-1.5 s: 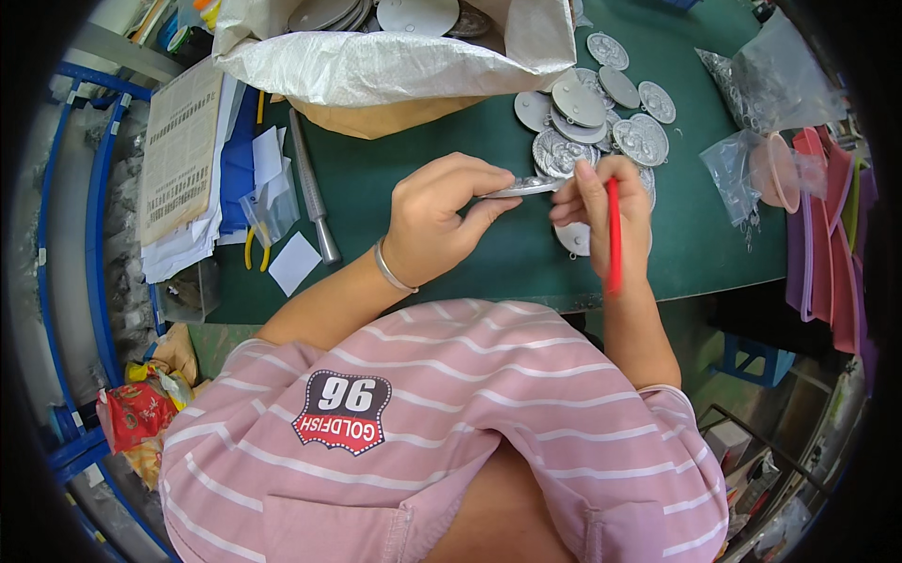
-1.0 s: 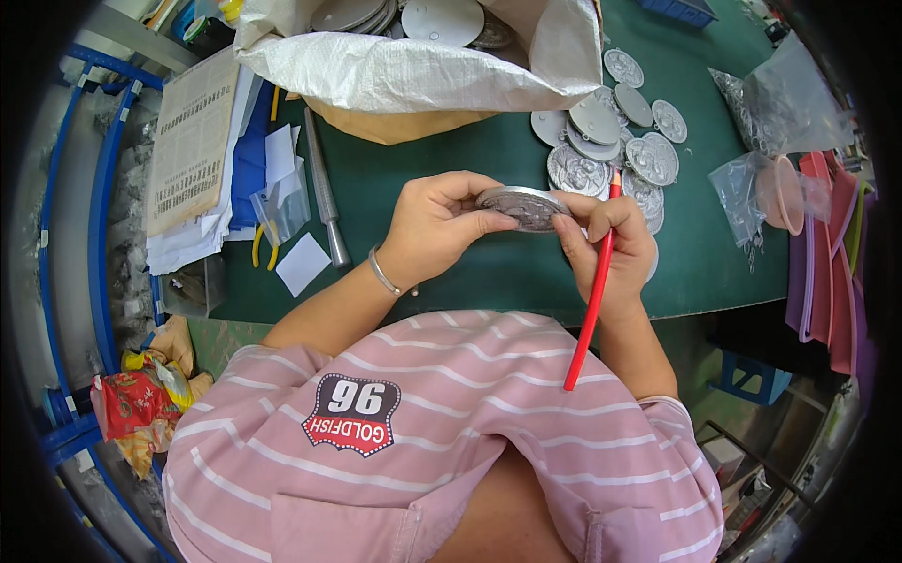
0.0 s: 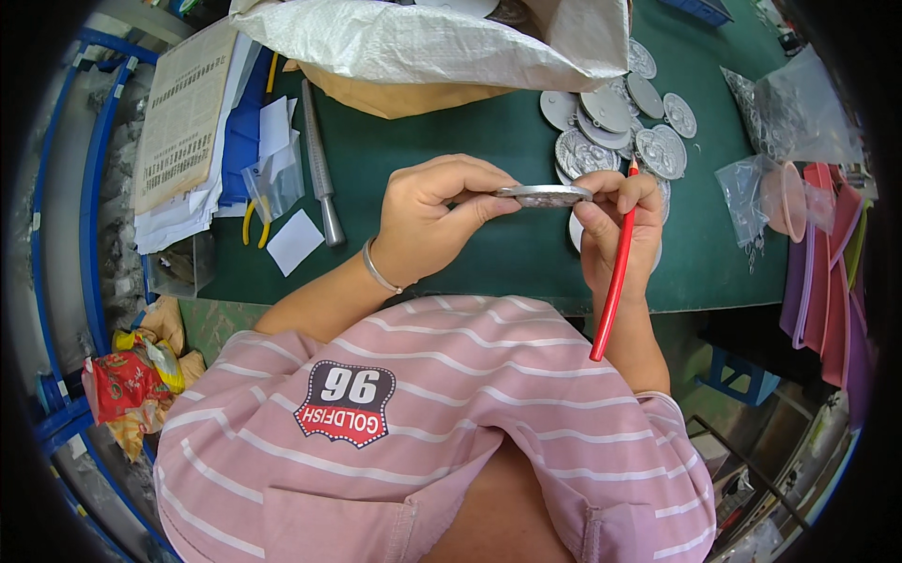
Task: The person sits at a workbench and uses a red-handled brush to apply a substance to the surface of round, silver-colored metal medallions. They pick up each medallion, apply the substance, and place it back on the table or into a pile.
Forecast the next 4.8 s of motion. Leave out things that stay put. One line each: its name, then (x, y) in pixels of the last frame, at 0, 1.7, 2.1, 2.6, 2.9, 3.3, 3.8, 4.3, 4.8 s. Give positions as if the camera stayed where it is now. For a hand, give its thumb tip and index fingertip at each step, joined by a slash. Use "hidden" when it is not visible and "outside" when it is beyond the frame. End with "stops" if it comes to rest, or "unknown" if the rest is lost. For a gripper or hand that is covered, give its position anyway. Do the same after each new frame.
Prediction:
red pencil-like brush: (617, 262) (651, 264) (657, 249) (623, 247) (638, 220) (594, 268) (684, 255) (660, 196) (633, 259)
round silver medallion: (543, 194) (503, 198) (499, 210) (502, 213) (516, 170) (517, 191) outside hidden hidden
round silver medallion: (661, 152) (661, 152) (661, 152) (661, 152) (661, 152) (661, 152) (661, 152) (670, 150) (569, 185)
left hand: (505, 204)/(509, 191) (518, 186)/(532, 139) (517, 197)/(528, 148) (523, 215)/(520, 143) (490, 174)/(491, 110) (480, 129)/(531, 176) outside (560, 5)/outside (552, 199)/(557, 180)
right hand: (579, 208)/(622, 204) (593, 193)/(588, 199) (594, 176)/(596, 186) (595, 150)/(577, 158) (564, 172)/(579, 183) (559, 224)/(585, 224) (675, 187)/(688, 210) (667, 160)/(681, 164) (601, 202)/(641, 211)

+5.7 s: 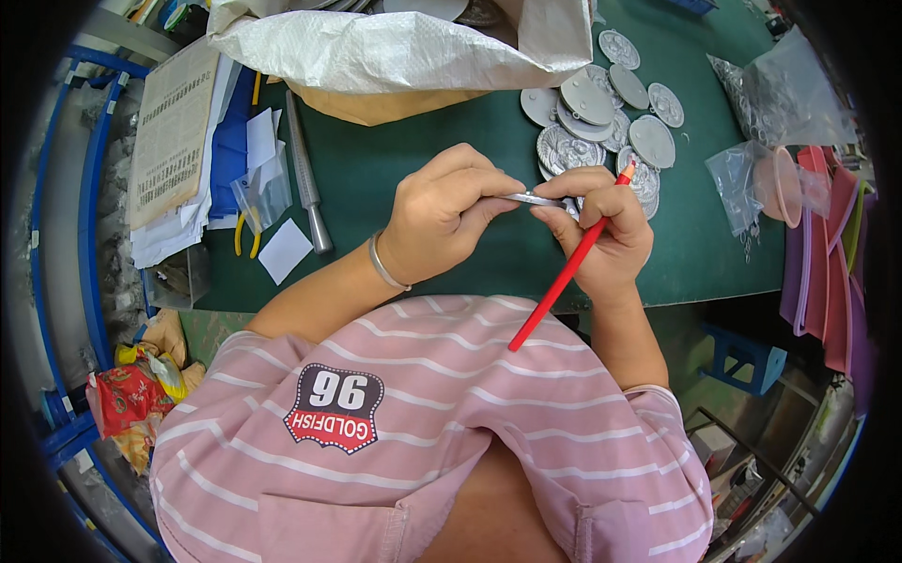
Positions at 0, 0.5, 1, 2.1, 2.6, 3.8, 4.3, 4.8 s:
red pencil-like brush: (575, 260) (610, 268) (582, 262) (642, 259) (630, 248) (598, 248) (590, 239) (585, 245)
round silver medallion: (533, 198) (537, 193) (528, 195) (522, 192) (514, 194) (499, 198) (495, 201) (493, 203)
left hand: (501, 197)/(513, 182) (495, 199)/(509, 181) (498, 195)/(508, 179) (491, 199)/(502, 185) (489, 196)/(491, 183) (503, 208)/(476, 144) (487, 206)/(481, 192) (489, 203)/(482, 193)
right hand: (537, 211)/(588, 218) (571, 208)/(620, 210) (572, 200)/(598, 198) (597, 209)/(584, 216) (565, 204)/(558, 215) (543, 191)/(541, 174) (544, 177)/(540, 158) (516, 190)/(522, 198)

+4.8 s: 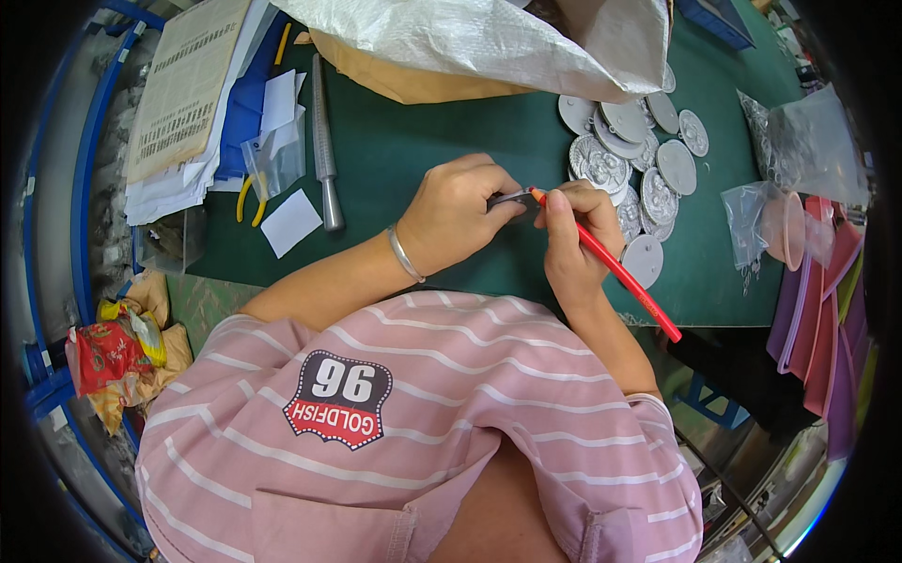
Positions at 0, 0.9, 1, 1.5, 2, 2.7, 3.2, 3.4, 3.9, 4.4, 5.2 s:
red pencil-like brush: (607, 260) (644, 251) (654, 261) (650, 282) (698, 299) (644, 311) (632, 294) (658, 299) (599, 305) (679, 294) (663, 272)
round silver medallion: (513, 201) (544, 195) (554, 178) (551, 193) (567, 171) outside outside outside outside hidden hidden
round silver medallion: (641, 262) (641, 262) (641, 262) (641, 262) (641, 262) (642, 263) (555, 207) (543, 197) (537, 216) (533, 215) (528, 214)
left hand: (516, 202)/(510, 192) (511, 203)/(524, 194) (507, 182)/(508, 160) (507, 161)/(539, 210) (535, 152)/(548, 112) outside (539, 187)/(563, 183) (522, 186)/(546, 166) (532, 229)/(533, 198) (531, 231)/(527, 210) (530, 224)/(535, 216)
right hand: (548, 195)/(552, 204) (593, 178)/(598, 178) (601, 183)/(622, 183) (599, 217)/(629, 218) (683, 225)/(696, 226) (648, 264)/(679, 272) (624, 213)/(653, 216) (628, 208)/(639, 213) (571, 229)/(615, 239) (633, 226)/(633, 227) (580, 216)/(593, 236)

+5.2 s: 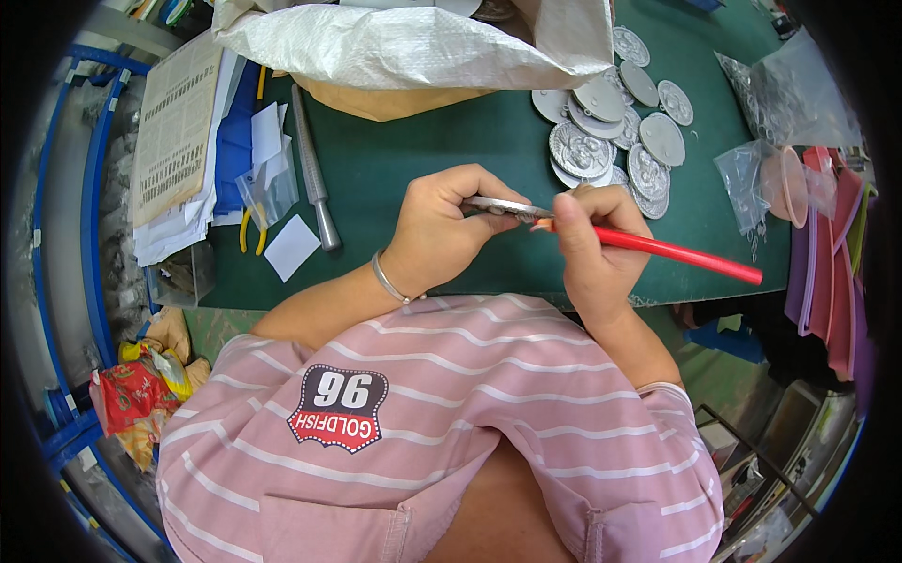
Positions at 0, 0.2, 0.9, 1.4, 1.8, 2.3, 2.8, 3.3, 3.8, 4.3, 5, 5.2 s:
red pencil-like brush: (651, 246) (646, 249) (632, 250) (643, 243) (633, 237) (614, 245) (583, 268) (635, 266) (648, 267) (654, 254) stops
round silver medallion: (507, 208) (501, 212) (502, 217) (504, 220) (501, 220) (498, 223) (510, 205) (537, 199) (511, 208) (505, 210) (548, 191) (538, 194)
left hand: (515, 218)/(517, 209) (512, 220)/(519, 213) (501, 218)/(518, 209) (505, 233)/(506, 216) (503, 228)/(510, 217) (500, 224)/(506, 214) (517, 231)/(518, 171) (511, 213)/(512, 195) (509, 217)/(511, 197) (507, 217)/(510, 199) (484, 155)/(533, 188) (479, 149)/(531, 167)
right hand: (557, 202)/(575, 220) (560, 203)/(582, 220) (539, 206)/(562, 223) (568, 194)/(582, 206) (545, 195)/(563, 213) (514, 210)/(536, 221) (532, 205)/(559, 198) (575, 206)/(613, 202) (610, 193)/(606, 166) (581, 197)/(582, 216) (593, 196)/(629, 190) (581, 214)/(618, 204)

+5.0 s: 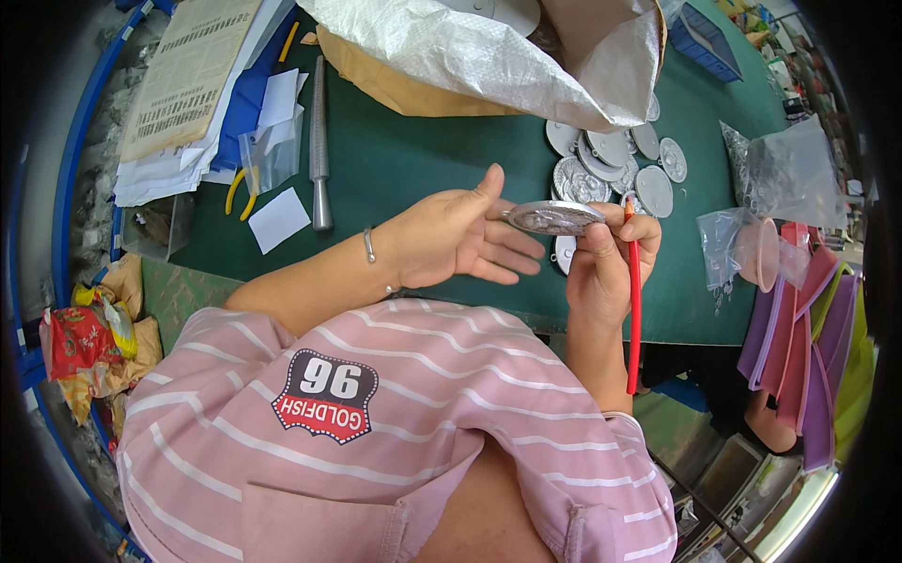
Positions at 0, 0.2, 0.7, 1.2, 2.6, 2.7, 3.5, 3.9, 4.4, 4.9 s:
red pencil-like brush: (636, 296) (633, 296) (636, 303) (682, 308) (624, 305) (625, 303) (614, 291) (599, 301) (625, 295) (660, 279)
round silver medallion: (555, 218) (547, 219) (541, 215) (547, 2) hidden hidden hidden hidden hidden hidden
round silver medallion: (607, 146) (607, 146) (607, 146) (607, 146) (541, 226) (540, 220) (541, 223) (545, 220) (544, 234) (534, 228)
left hand: (502, 171)/(533, 211) (499, 165)/(538, 192) (506, 165)/(538, 169) (567, 26)/outside (534, 215)/(549, 222) (534, 212)/(546, 216) (533, 178)/(553, 197) (537, 246)/(546, 198) (541, 247)/(539, 218) (523, 238)/(527, 218)
right hand: (592, 231)/(624, 231) (578, 245)/(613, 242) (587, 227)/(614, 230) (690, 218)/(664, 211) (609, 217)/(627, 237) (613, 215)/(626, 235) (572, 223)/(580, 234) (592, 226)/(595, 229) (551, 237)/(569, 241) (644, 223)/(628, 212)

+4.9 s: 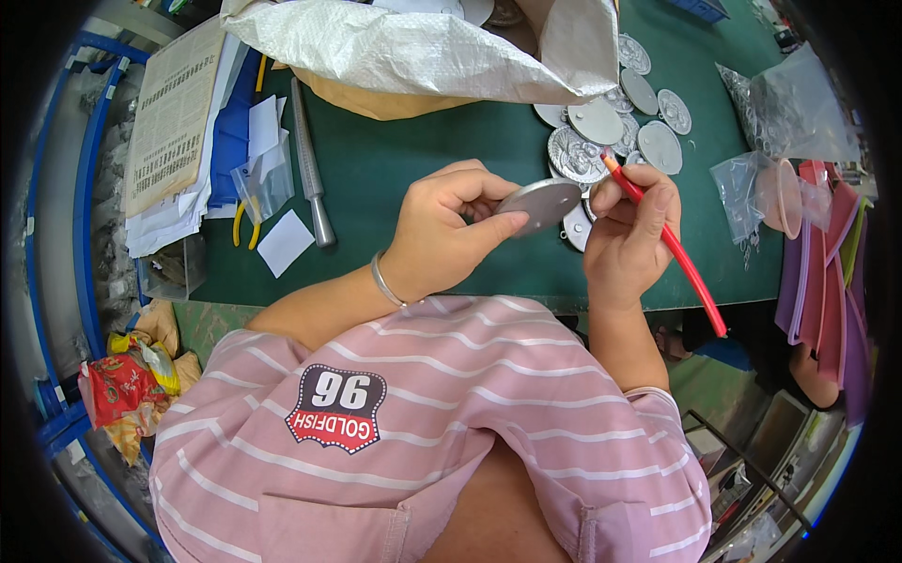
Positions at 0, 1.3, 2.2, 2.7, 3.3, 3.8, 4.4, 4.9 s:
red pencil-like brush: (672, 243) (645, 254) (625, 278) (619, 171) (645, 162) (630, 268) (609, 280) (585, 284)
round silver medallion: (537, 207) (542, 178) (537, 255) (490, 132) (453, 60) (423, 10) stops
round silver medallion: (596, 120) (596, 120) (596, 120) (596, 117) (630, 111) (553, 204) (536, 194) (532, 220)
left hand: (520, 222)/(521, 200) (500, 175)/(504, 146) (512, 172)/(543, 210) (518, 111)/(529, 59) outside (543, 221)/(545, 195) (526, 226)/(516, 153) (509, 219)/(516, 200)
right hand: (644, 184)/(626, 175) (596, 189)/(618, 189) (571, 212)/(600, 214) (598, 135)/(627, 127) (656, 118)/(671, 140) (619, 187)/(641, 210) (574, 209)/(609, 226) (543, 227)/(591, 238)

